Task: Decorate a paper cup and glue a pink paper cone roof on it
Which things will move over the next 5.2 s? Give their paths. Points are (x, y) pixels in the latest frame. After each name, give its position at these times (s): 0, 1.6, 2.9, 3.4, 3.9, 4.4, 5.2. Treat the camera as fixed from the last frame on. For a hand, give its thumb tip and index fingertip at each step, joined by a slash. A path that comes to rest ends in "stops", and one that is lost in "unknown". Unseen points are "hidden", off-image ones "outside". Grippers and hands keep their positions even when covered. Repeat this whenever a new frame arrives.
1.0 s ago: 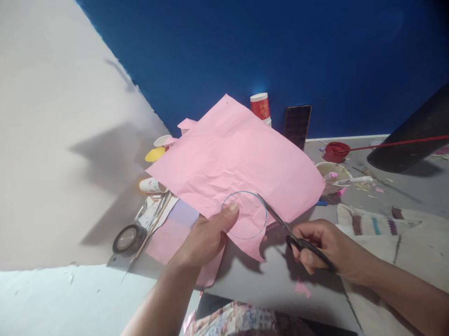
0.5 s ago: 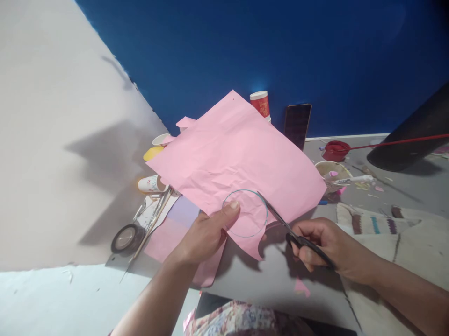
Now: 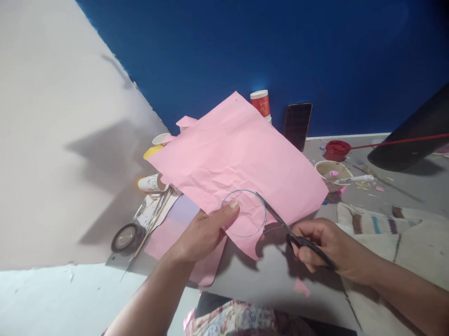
black scissors: (293, 236) (294, 243) (293, 244) stops
large pink paper sheet: (240, 164) hidden hidden (253, 182) (258, 179) (260, 182) (267, 191)
right hand: (293, 260)/(300, 259) (290, 269)/(306, 263) (289, 274)/(309, 268) (292, 275)/(306, 270) (291, 273)/(306, 268) (289, 276)/(308, 269) (290, 273)/(310, 267)

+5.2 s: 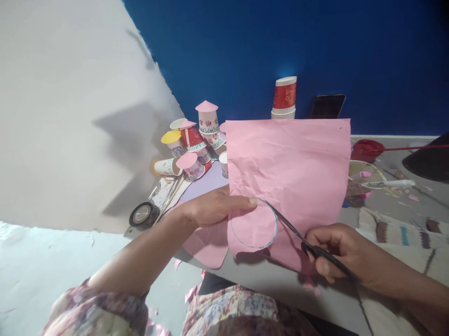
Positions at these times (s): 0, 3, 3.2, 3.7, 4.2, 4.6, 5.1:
large pink paper sheet: (289, 184) (294, 221) (293, 214) (291, 211) (291, 208) (290, 211) (292, 214)
left hand: (262, 204)/(265, 210) (267, 216)/(240, 206) (269, 199)/(248, 205) (268, 199)/(250, 205) (270, 203)/(248, 205) (265, 206)/(248, 210) (265, 210)/(250, 212)
right hand: (305, 270)/(325, 267) (302, 266)/(330, 263) (299, 257)/(327, 258) (300, 257)/(324, 256) (297, 252)/(324, 258) (295, 258)/(324, 258) (293, 261)/(324, 259)

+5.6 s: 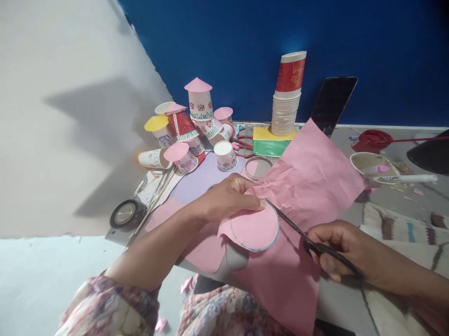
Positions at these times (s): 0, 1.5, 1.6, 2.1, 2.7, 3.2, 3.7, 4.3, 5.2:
black scissors: (309, 242) (313, 228) (315, 227) (308, 230) (308, 230) (310, 230) (311, 231) stops
large pink paper sheet: (298, 215) (292, 230) (294, 228) (294, 234) (290, 230) (291, 231) (291, 235) stops
left hand: (268, 210)/(248, 212) (228, 176)/(221, 202) (227, 200)/(224, 226) (267, 183)/(256, 190) (264, 184)/(262, 198) (265, 183)/(268, 195) (271, 186)/(269, 197) (274, 186)/(249, 190) (273, 189)/(255, 188)
right hand: (306, 266)/(324, 268) (309, 242)/(326, 252) (311, 241)/(323, 249) (299, 253)/(316, 251) (308, 250)/(315, 251) (314, 246)/(318, 252) (308, 256)/(318, 252) (318, 253)/(318, 254) (317, 251)/(323, 257)

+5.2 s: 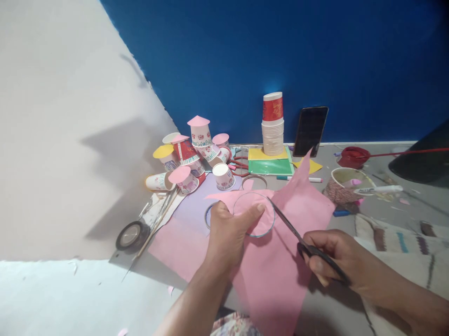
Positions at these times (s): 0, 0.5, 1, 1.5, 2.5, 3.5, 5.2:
right hand: (303, 261)/(317, 270) (299, 265)/(316, 270) (297, 270)/(318, 271) (303, 268)/(313, 273) (299, 273)/(315, 274) (301, 267)/(315, 274) (295, 273)/(320, 275)

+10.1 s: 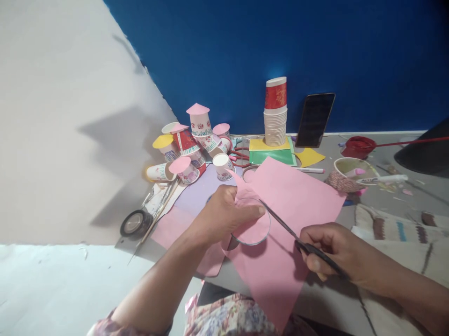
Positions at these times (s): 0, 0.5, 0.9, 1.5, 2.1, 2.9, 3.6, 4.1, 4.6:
black scissors: (300, 243) (301, 242) (300, 242) (301, 243) (302, 230) (298, 230) (299, 234) (298, 237) (297, 239)
pink paper circle: (252, 221) (252, 222) (251, 224) (251, 226) (253, 201) (253, 206) (253, 213) (251, 218) (248, 222)
left hand: (264, 211)/(249, 216) (266, 214)/(249, 215) (266, 217)/(240, 208) (268, 221)/(236, 206) (268, 193)/(260, 195) (269, 194)/(250, 204) (268, 202)/(254, 213) (270, 209)/(254, 216) (270, 215)/(246, 219)
right hand: (294, 265)/(312, 267) (291, 267)/(315, 269) (295, 268)/(316, 268) (296, 268)/(321, 267) (296, 249)/(315, 256) (287, 245)/(311, 254) (289, 257)/(315, 256) (289, 260)/(321, 257) (291, 263)/(321, 257)

